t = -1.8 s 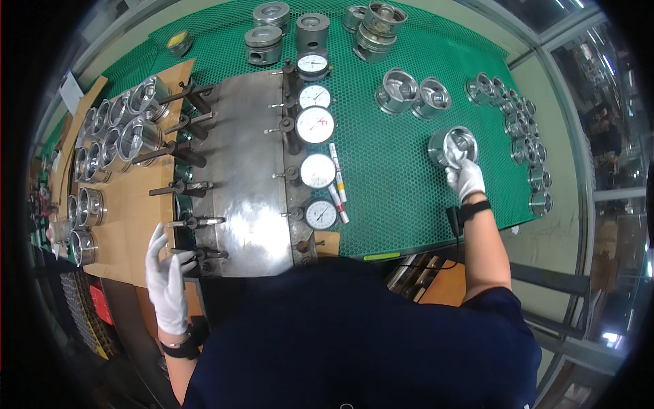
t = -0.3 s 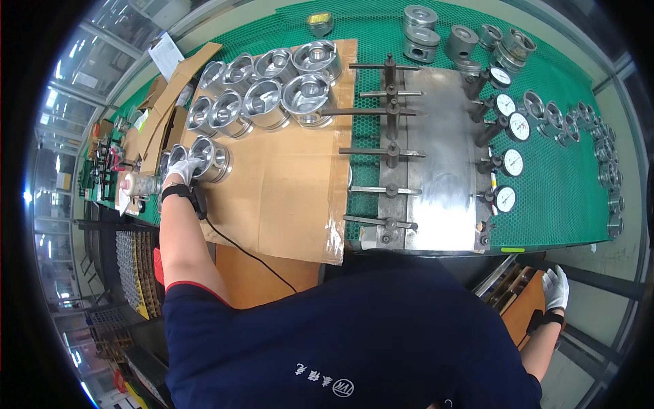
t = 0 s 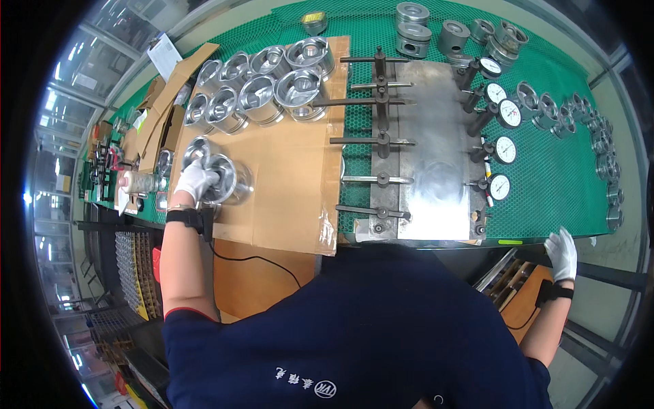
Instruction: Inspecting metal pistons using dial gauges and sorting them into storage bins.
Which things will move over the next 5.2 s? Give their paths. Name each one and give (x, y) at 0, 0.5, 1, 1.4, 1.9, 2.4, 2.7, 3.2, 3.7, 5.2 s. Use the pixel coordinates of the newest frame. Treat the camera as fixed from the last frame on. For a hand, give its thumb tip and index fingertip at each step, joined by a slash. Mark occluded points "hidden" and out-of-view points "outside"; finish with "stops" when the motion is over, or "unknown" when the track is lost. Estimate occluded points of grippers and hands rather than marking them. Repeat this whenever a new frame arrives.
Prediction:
metal piston: (227, 181) (290, 217) (449, 204) (461, 189) (459, 175) (459, 174) (458, 175) (462, 189) (555, 147) (503, 91)
metal piston: (198, 156) (240, 194) (240, 194) (240, 194) (240, 194) (240, 194) (240, 194) (240, 194) (236, 197) (442, 195)
metal piston: (213, 164) (278, 157) stops
left hand: (213, 178)/(206, 169) (269, 210)/(277, 174) (389, 217)/(383, 163) (430, 219)/(436, 178) (431, 208)/(437, 168) (432, 208)/(438, 165) (435, 208)/(439, 164) (432, 206)/(438, 180) (262, 182)/(240, 154) (419, 228)/(417, 178)
right hand: (564, 232)/(561, 227) (515, 166)/(509, 145) (441, 243)/(453, 165) (445, 212)/(464, 158) (449, 226)/(456, 197) (449, 226)/(456, 194) (447, 226)/(456, 194) (455, 231)/(469, 186) (558, 166)/(555, 153) (437, 221)/(449, 157)

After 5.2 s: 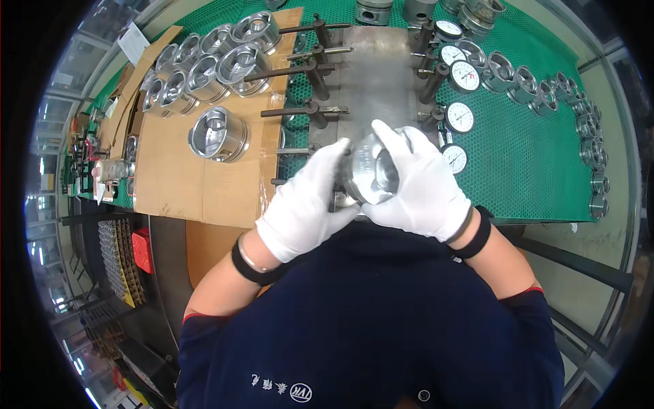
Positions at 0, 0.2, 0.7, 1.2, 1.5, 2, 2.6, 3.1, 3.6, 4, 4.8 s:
metal piston: (376, 167) (372, 169) (386, 145) (387, 144) (386, 143) (421, 184) (546, 133) (550, 128) stops
metal piston: (218, 134) (218, 134) (218, 134) (218, 134) (218, 134) (218, 134) (209, 137) (212, 166) (362, 174) (380, 171) (385, 147)
left hand: (352, 202)/(346, 147) (362, 198)/(370, 147) (375, 178)/(379, 129) (376, 177)/(376, 128) (375, 177)/(375, 129) (389, 186)/(390, 140) (219, 143)/(201, 135) (207, 163)/(197, 149) (328, 193)/(335, 189) (366, 206)/(369, 144) (376, 182)/(381, 133)
right hand: (370, 196)/(381, 123) (367, 196)/(379, 124) (394, 202)/(405, 169) (392, 203)/(408, 165) (392, 204)/(408, 167) (431, 194)/(437, 146) (544, 135)/(541, 135) (523, 138)/(527, 133) (372, 224)/(405, 128) (371, 201)/(383, 132) (393, 203)/(408, 169)

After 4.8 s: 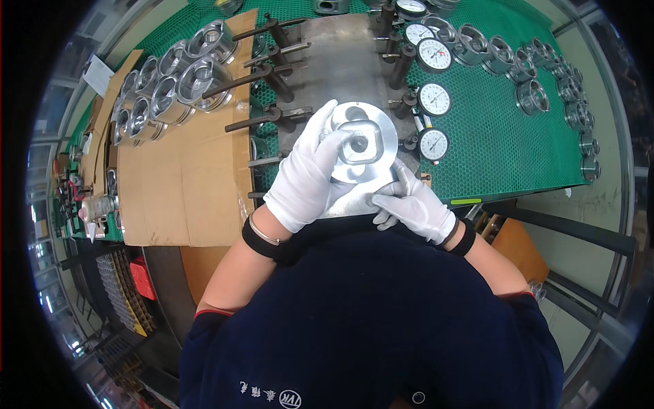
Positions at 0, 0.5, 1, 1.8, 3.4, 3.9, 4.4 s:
metal piston: (359, 143) (358, 141) (356, 140) (507, 118) hidden hidden hidden
left hand: (354, 180)/(351, 130) (358, 176)/(351, 125) (358, 175)/(351, 124) (352, 188)/(361, 154) (288, 342)/(285, 339) (269, 388)/(271, 390) (292, 347)/(287, 352)
right hand: (376, 199)/(388, 160) (374, 198)/(390, 155) (372, 198)/(387, 156) (516, 135)/(504, 131) (334, 239)/(341, 237) (150, 335)/(150, 328) (210, 343)/(209, 337)

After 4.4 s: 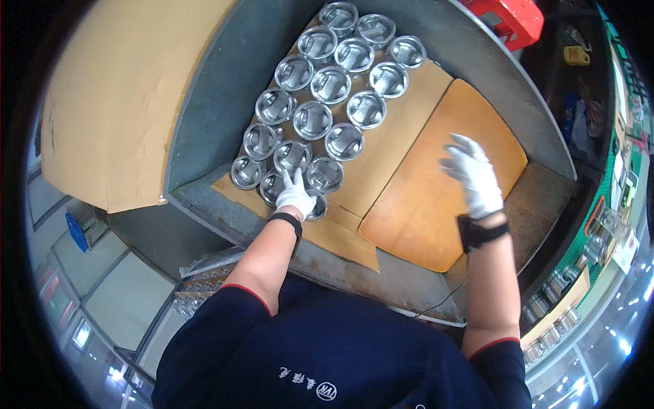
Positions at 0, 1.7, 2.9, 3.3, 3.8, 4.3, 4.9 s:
bunch of metal pistons: (338, 112) (388, 156) (517, 359) (519, 363) (519, 363) (519, 363) hidden
bunch of metal pistons: (299, 181) (300, 183) (450, 270) (563, 321) stops
metal piston: hidden hidden hidden (507, 379) (507, 379) (502, 363) outside
left hand: (314, 201)/(298, 168) (307, 198)/(314, 186) (433, 284)/(465, 255) (557, 325)/(565, 325) (556, 325)/(570, 328) (418, 330)/(431, 318) outside/(481, 397)
right hand: (453, 151)/(452, 136) (388, 172)/(401, 160) (506, 362)/(517, 357) (498, 389)/(519, 384) (479, 388)/(493, 382) (493, 360)/(496, 359) outside/(456, 406)

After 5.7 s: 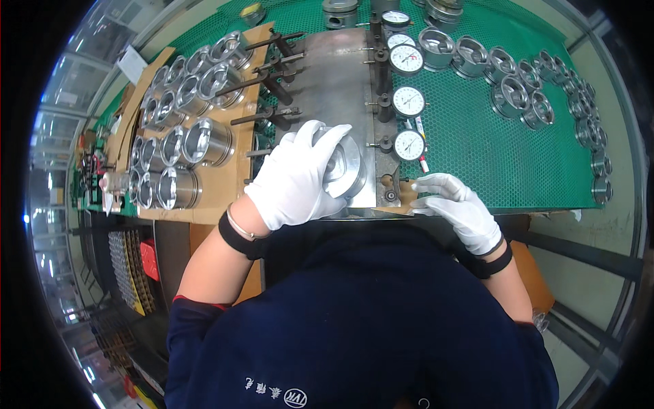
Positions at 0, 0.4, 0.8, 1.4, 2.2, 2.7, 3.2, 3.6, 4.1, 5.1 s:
metal piston: (335, 164) (328, 153) (332, 137) (331, 135) (403, 160) (483, 99) (475, 87) stops
metal piston: (179, 188) (179, 188) (179, 188) (179, 188) (179, 188) (177, 187) (187, 192) (252, 164) (322, 157) (345, 140)
left hand: (335, 197)/(344, 126) (331, 188)/(325, 136) (332, 170)/(328, 122) (336, 171)/(326, 121) (331, 184)/(346, 121) (192, 183)/(169, 171) (194, 183)/(180, 188) (222, 171)/(229, 152) (321, 188)/(321, 135) (340, 171)/(339, 131)
right hand: (427, 202)/(420, 180) (368, 204)/(374, 175) (354, 199)/(375, 166) (353, 198)/(374, 164) (437, 167)/(440, 119) (485, 110)/(478, 107) (496, 119)/(495, 113) (343, 210)/(334, 130) (317, 182)/(321, 124) (367, 191)/(377, 170)

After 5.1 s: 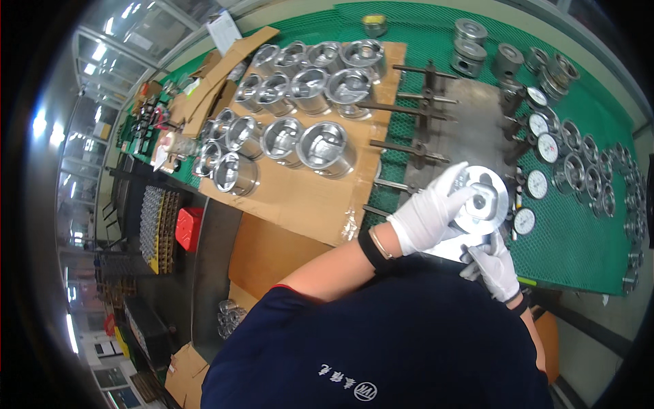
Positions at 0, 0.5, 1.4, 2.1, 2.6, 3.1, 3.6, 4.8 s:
metal piston: (477, 200) (480, 197) (482, 198) (481, 201) (481, 198) (479, 197) (540, 246) (557, 158)
metal piston: (326, 149) (326, 149) (326, 149) (326, 149) (326, 149) (326, 149) (326, 149) (303, 186)
left hand: (460, 226)/(476, 191) (458, 224)/(473, 182) (447, 220)/(477, 188) (463, 231)/(471, 192) (464, 229)/(473, 187) (461, 226)/(472, 188) (460, 218)/(479, 170) (308, 168)/(303, 162)
right hand: (472, 247)/(479, 228) (462, 246)/(481, 218) (463, 246)/(481, 217) (465, 251)/(481, 221) (465, 249)/(482, 220) (464, 248)/(482, 220) (542, 255)/(550, 215) (563, 205)/(568, 197)

